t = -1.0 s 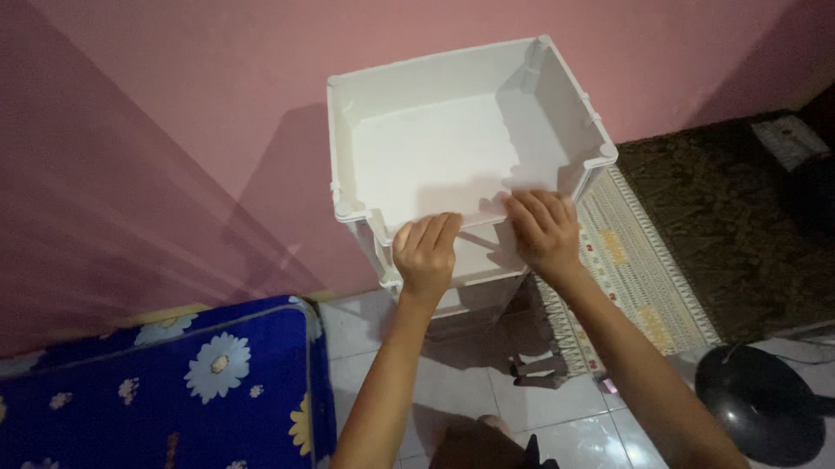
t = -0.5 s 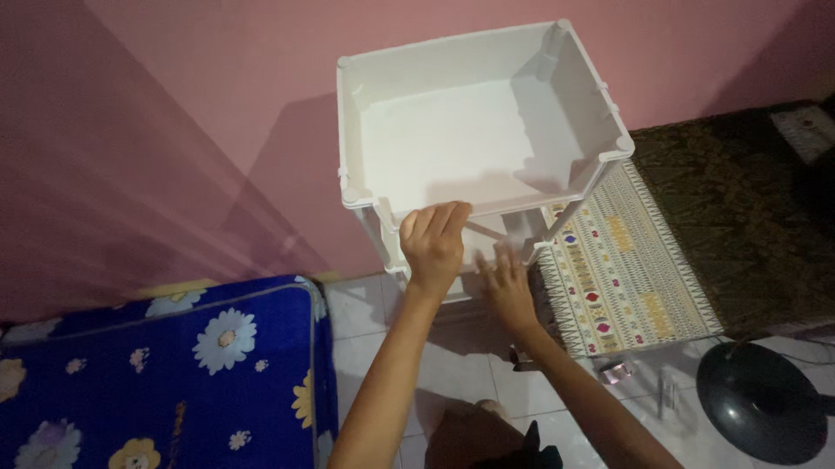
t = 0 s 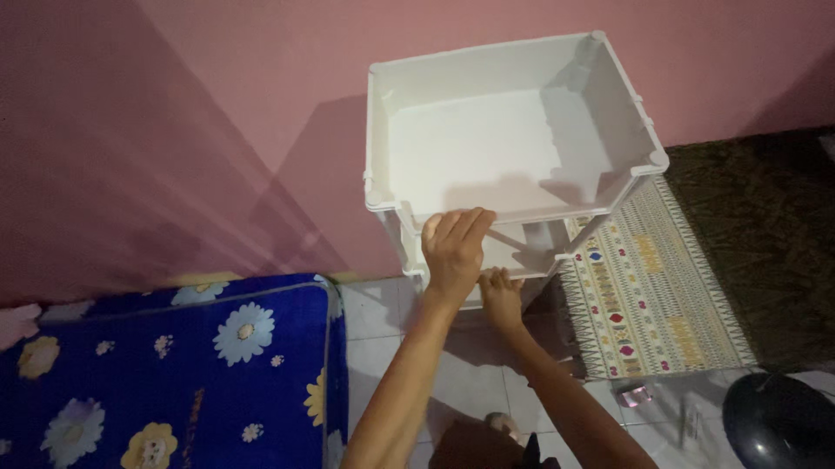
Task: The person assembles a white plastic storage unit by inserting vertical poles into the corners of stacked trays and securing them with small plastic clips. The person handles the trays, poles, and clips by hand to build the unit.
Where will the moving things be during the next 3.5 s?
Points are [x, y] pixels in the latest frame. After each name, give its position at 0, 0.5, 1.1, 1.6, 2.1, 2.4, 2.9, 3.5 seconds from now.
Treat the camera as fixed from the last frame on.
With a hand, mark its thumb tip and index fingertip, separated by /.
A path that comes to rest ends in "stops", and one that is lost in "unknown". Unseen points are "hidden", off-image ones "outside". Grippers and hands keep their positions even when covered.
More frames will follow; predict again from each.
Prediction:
white plastic tiered storage unit: [502, 182] [503, 180] [495, 178] [494, 164] [494, 162] [498, 165] [494, 173] [504, 194]
left hand: [476, 222]/[491, 214] [478, 224]/[492, 213] [477, 216]/[486, 210] [494, 202]/[488, 189] [493, 192]/[492, 183] [498, 202]/[499, 177] [495, 223]/[497, 194] [510, 261]/[499, 222]
right hand: [488, 287]/[483, 273] [489, 283]/[490, 267] [489, 278]/[488, 257] [498, 267]/[492, 246] [498, 270]/[495, 247] [505, 270]/[500, 241] [511, 274]/[510, 244] [536, 295]/[562, 249]

